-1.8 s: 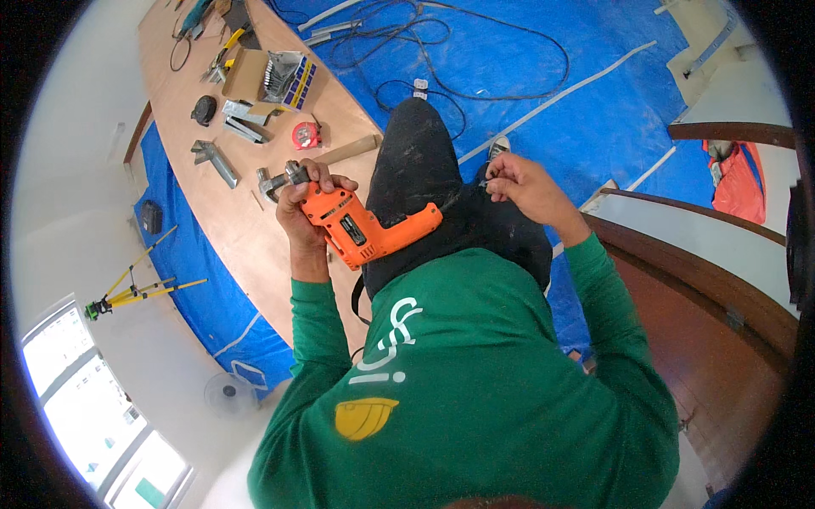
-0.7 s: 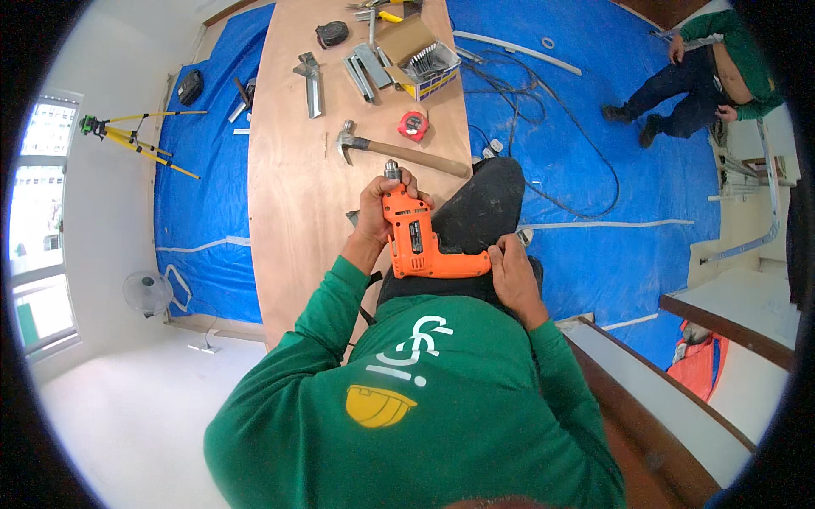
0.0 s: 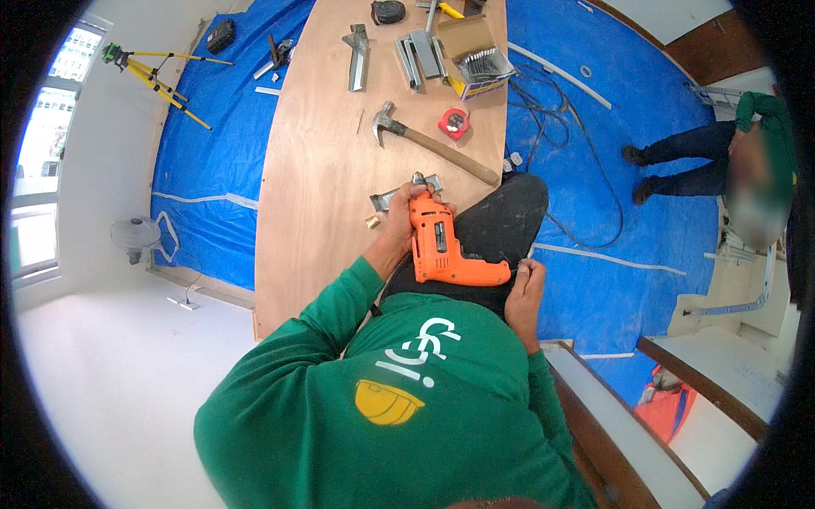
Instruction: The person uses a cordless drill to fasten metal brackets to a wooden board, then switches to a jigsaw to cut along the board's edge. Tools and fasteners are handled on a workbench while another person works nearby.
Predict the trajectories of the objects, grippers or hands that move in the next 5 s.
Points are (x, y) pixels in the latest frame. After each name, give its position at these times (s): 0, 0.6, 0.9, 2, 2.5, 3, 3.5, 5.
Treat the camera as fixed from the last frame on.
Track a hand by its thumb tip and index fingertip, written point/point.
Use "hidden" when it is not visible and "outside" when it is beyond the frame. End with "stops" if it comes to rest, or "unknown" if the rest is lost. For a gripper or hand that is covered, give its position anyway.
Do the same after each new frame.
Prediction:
orange corded drill: (439, 242) (441, 241) (438, 244) (345, 190) stops
thin silver drill bit: (359, 122) (359, 122) (359, 122) (361, 114) (383, 94) hidden hidden hidden
short dark screwdriver bit: hidden (508, 261) (512, 273) hidden hidden (454, 125) stops
left hand: (422, 187)/(431, 193) (429, 183)/(437, 191) (427, 183)/(436, 188) (356, 126)/(351, 118) (377, 106)/(375, 101) (483, 38)/(483, 37) (482, 63)/(480, 62) (327, 85)/(324, 77)
right hand: (522, 267)/(522, 262) (521, 275)/(515, 265) (515, 273)/(511, 270) (426, 176)/(432, 151) (524, 204)/(530, 196) (516, 170)/(526, 164) (515, 170)/(522, 168) (472, 147)/(488, 125)

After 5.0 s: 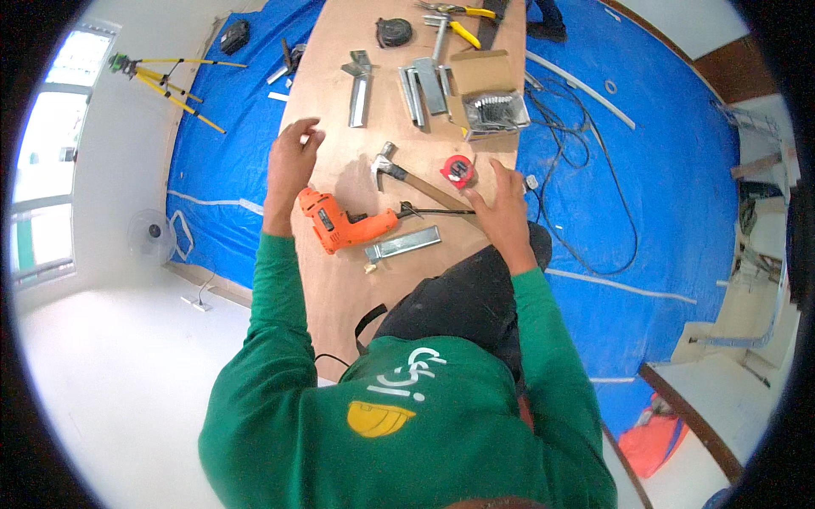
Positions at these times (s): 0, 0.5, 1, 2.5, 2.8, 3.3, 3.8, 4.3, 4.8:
orange corded drill: (335, 223) (335, 223) (339, 221) (407, 178) (533, 316) (482, 292) (461, 278) (459, 284) (447, 286)
red tape measure: (457, 171) (468, 161) (441, 243) hidden hidden (435, 253) stops
left hand: (323, 130)/(321, 118) (360, 479)/(382, 470) (331, 203)/(295, 198) (421, 210)/(423, 129) (521, 350)/(587, 314) (481, 303)/(499, 251) (516, 126)/(518, 119) (495, 40)/(490, 41) outside
right hand: (475, 194)/(494, 170) (472, 151)/(473, 153) (443, 248)/(450, 230) unknown

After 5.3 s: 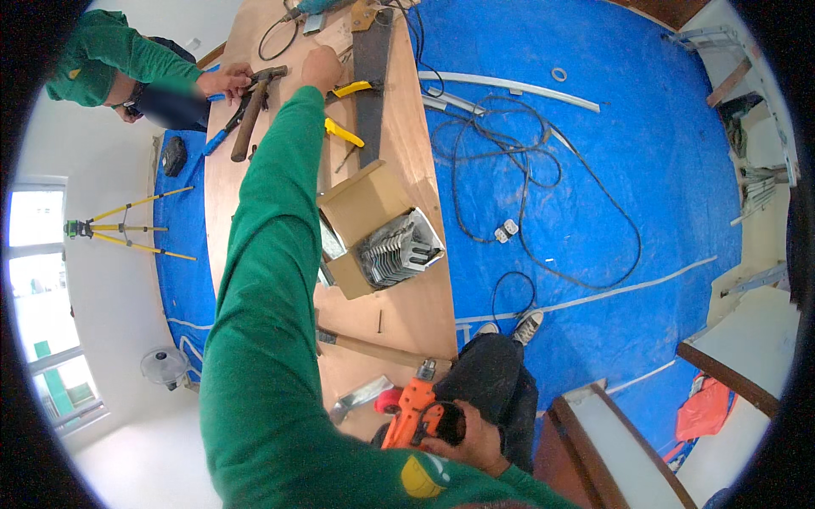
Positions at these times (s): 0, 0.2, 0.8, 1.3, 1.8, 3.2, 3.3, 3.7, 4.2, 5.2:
orange corded drill: (414, 414) (412, 414) (409, 418) (410, 419) (409, 417) (411, 415) (416, 416) (420, 413) (403, 400) (397, 468)
small metal drill bit: hidden hidden hidden (342, 65) (337, 60) (285, 105) (336, 164) hidden hidden hidden
left hand: (339, 63)/(329, 64) (342, 71)/(335, 70) (346, 71)/(334, 71) (333, 66)/(321, 67) (333, 75)/(321, 70) (281, 110)/(290, 104) (323, 175)/(330, 156) (396, 217)/(398, 198) (414, 241)/(411, 223) (393, 497)/(428, 454)
right hand: (422, 447)/(458, 399) (422, 447)/(456, 400) (423, 448)/(454, 406) (424, 449)/(453, 407) (424, 447)/(453, 407) (429, 434)/(459, 395) (431, 432)/(460, 394) (436, 423)/(467, 393) (442, 422)/(465, 396) outside

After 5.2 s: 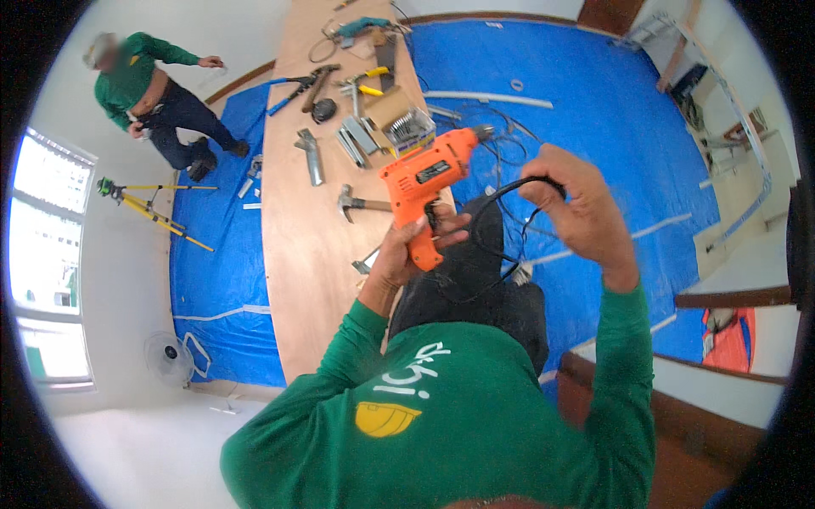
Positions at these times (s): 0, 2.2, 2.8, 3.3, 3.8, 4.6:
orange corded drill: (423, 181) (518, 184) (525, 235) (482, 136) (482, 141) (458, 121)
left hand: (422, 216)/(443, 196) (496, 238)/(504, 197) (459, 272)/(487, 261) (471, 191)/(469, 162) (465, 208)/(472, 186) (444, 182)/(446, 166)
right hand: (525, 196)/(531, 186) (572, 293)/(570, 267) (607, 160)/(602, 161) (558, 258)/(558, 238) (471, 261)/(468, 252) (462, 282)/(460, 272)

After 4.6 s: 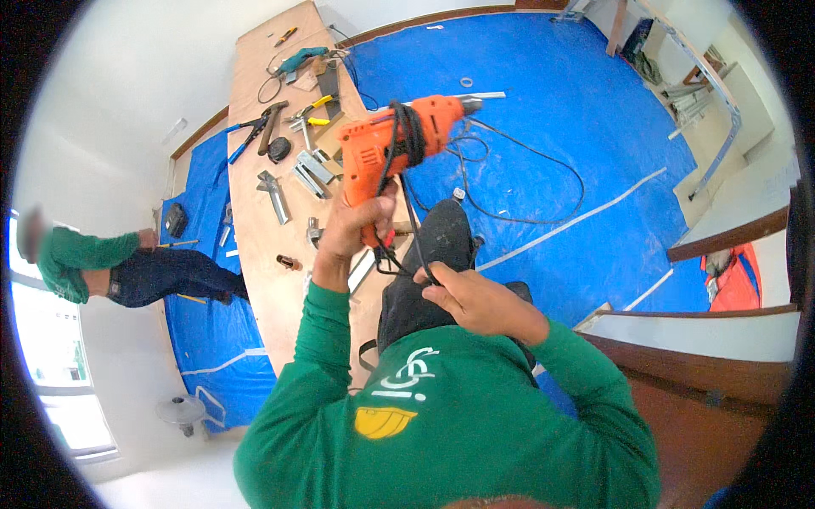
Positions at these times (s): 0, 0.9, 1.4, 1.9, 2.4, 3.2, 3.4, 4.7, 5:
orange corded drill: (388, 140) (399, 163) (431, 264) (427, 266) (427, 262) (417, 253) (417, 254) (418, 244) (411, 243)
left hand: (386, 202)/(388, 184) (406, 201)/(403, 179) (407, 284)/(425, 265) (402, 297)/(421, 256) (397, 284)/(397, 251) (398, 271)/(390, 230) (394, 272)/(381, 235) (397, 274)/(400, 264) (393, 274)/(397, 270)
right hand: (424, 292)/(423, 283) (437, 279)/(438, 270) (405, 240)/(404, 227) (403, 248)/(392, 245) (394, 239)/(392, 233) (388, 225)/(383, 219) (384, 226)/(381, 224) (419, 272)/(423, 264) (415, 265)/(415, 258)

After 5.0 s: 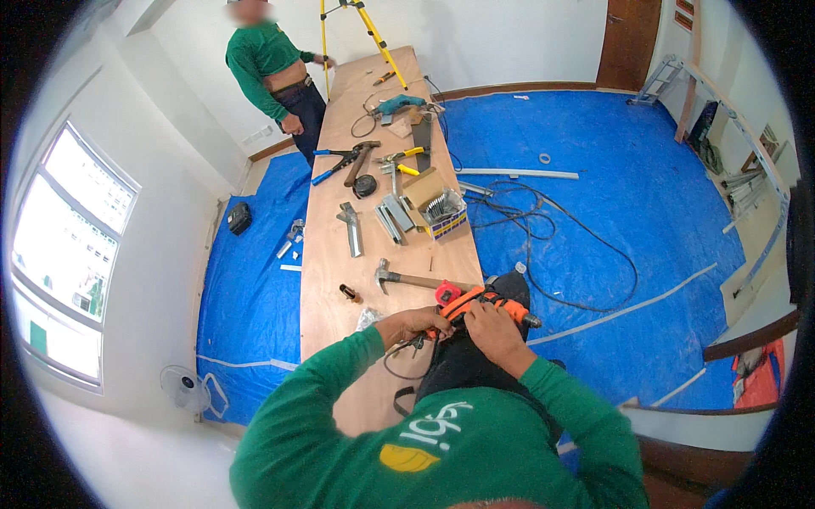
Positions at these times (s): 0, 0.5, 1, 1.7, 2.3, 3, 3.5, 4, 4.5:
left hand: (449, 330)/(453, 327) (457, 337)/(462, 321) (454, 333)/(461, 327) (461, 329)/(468, 326) (467, 333)/(472, 330) (459, 335)/(467, 331) (464, 342)/(473, 332) (478, 326)/(479, 327) (465, 353)/(476, 326)
right hand: (473, 326)/(475, 320) (474, 334)/(483, 329) (474, 339)/(480, 323) (480, 344)/(486, 340) (486, 341)/(491, 334) (482, 350)/(486, 340) (478, 334)/(480, 352) (493, 336)/(496, 351) (473, 341)/(490, 336)

